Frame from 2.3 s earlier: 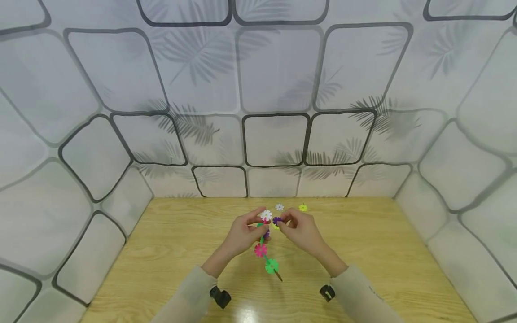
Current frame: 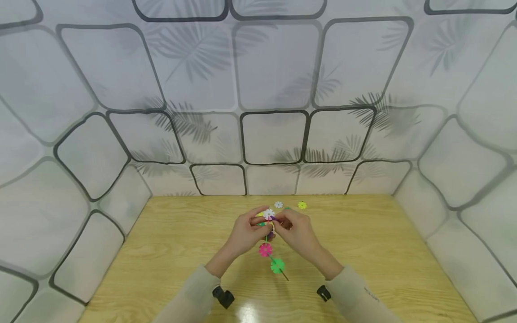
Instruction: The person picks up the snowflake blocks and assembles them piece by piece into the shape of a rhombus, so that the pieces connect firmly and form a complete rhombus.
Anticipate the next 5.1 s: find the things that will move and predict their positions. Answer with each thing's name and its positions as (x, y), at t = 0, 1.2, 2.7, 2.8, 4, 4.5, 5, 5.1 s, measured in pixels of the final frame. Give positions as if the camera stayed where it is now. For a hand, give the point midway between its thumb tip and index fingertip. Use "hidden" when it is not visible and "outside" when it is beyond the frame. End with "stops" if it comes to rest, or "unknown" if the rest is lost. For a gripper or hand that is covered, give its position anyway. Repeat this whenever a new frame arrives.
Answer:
multicolored snowflake block chain: (267, 243) (277, 237) (273, 239) (273, 239) (272, 236) (271, 235) stops
purple snowflake block: (274, 219) (270, 221) (267, 223) (267, 222) (265, 219) stops
right hand: (273, 222) (274, 222) (301, 217) (300, 218) (300, 221) (301, 221) (295, 219) (293, 218)

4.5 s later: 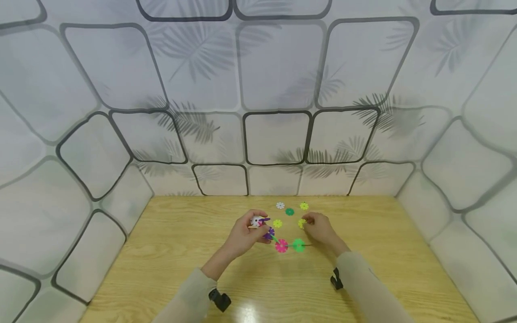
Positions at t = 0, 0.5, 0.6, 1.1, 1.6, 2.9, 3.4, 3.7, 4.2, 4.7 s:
yellow snowflake block: (302, 223) (296, 220) (294, 219) (288, 216) (282, 216) (275, 216) (274, 216) (274, 217) (271, 218) (270, 219)
right hand: (303, 222) (297, 220) (295, 219) (288, 216) (283, 215) (276, 214) (274, 215) (275, 217) stops

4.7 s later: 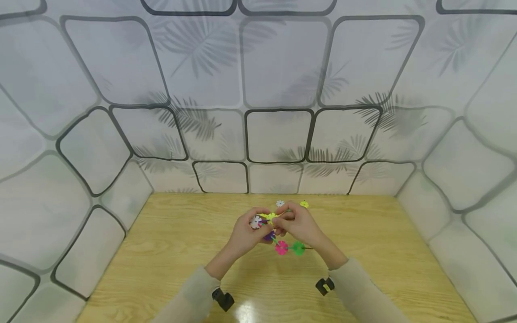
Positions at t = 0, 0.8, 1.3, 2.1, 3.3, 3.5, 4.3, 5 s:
yellow snowflake block: (305, 205) (305, 205) (305, 205) (305, 205) (304, 205) (304, 205) (301, 210) (290, 211)
right hand: (274, 217) (288, 209) (302, 210) (305, 209) (304, 206) (303, 205) (302, 210) (290, 210)

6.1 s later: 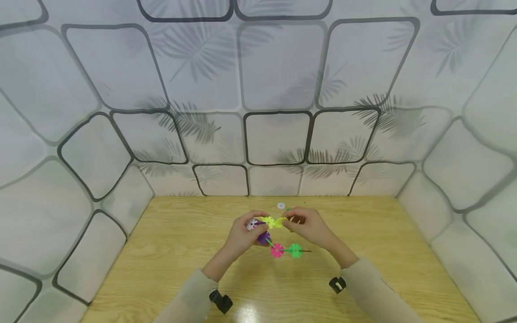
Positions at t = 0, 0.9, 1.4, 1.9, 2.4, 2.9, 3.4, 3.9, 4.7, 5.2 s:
yellow snowflake block: (269, 222) (272, 223) (273, 223) (272, 223) (271, 225) (270, 227) (269, 228) (263, 229) (263, 230) (265, 225)
yellow snowflake block: (280, 220) (279, 221) (281, 221) (280, 221) (279, 223) (278, 225) (277, 226) (271, 230) (271, 229) (273, 225)
left hand: (269, 221) (271, 222) (273, 223) (273, 224) (275, 226) (275, 227) (274, 229) (268, 231) (268, 231) (269, 227)

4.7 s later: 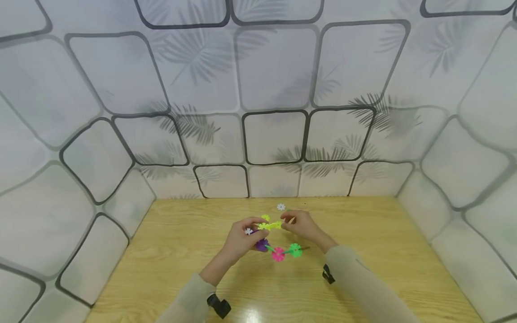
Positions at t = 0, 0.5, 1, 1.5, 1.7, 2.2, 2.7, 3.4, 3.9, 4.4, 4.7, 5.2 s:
yellow snowflake block: (278, 225) (278, 225) (279, 220) (279, 221) (281, 221) (281, 217) (281, 215) (279, 216) (278, 217) stops
right hand: (281, 222) (280, 221) (278, 220) (277, 222) (280, 223) (281, 215) (281, 213) (280, 213) (278, 214) stops

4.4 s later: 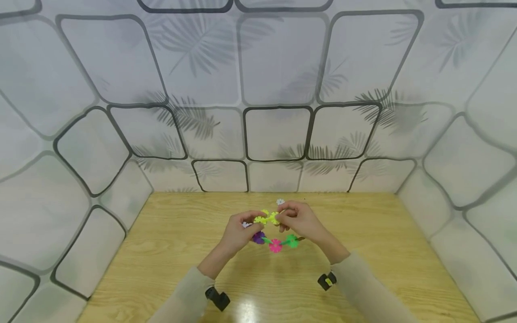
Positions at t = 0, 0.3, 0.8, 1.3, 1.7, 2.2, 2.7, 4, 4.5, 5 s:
multicolored snowflake block chain: (262, 238) (262, 238) (267, 244) (272, 250) (269, 250) stops
yellow snowflake block: (260, 220) (260, 219) (264, 230) (265, 237) (262, 238) (260, 239) (259, 237) (259, 240) stops
yellow snowflake block: (267, 219) (266, 218) (268, 223) (268, 230) (265, 230) (263, 231) (261, 230) hidden hidden hidden
yellow snowflake block: (275, 218) (273, 216) (274, 217) (272, 221) (269, 222) (267, 223) stops
right hand: (276, 215) (275, 213) (275, 212) (272, 217) (275, 211) (288, 205) (294, 206) (291, 209) (289, 209) (291, 216)

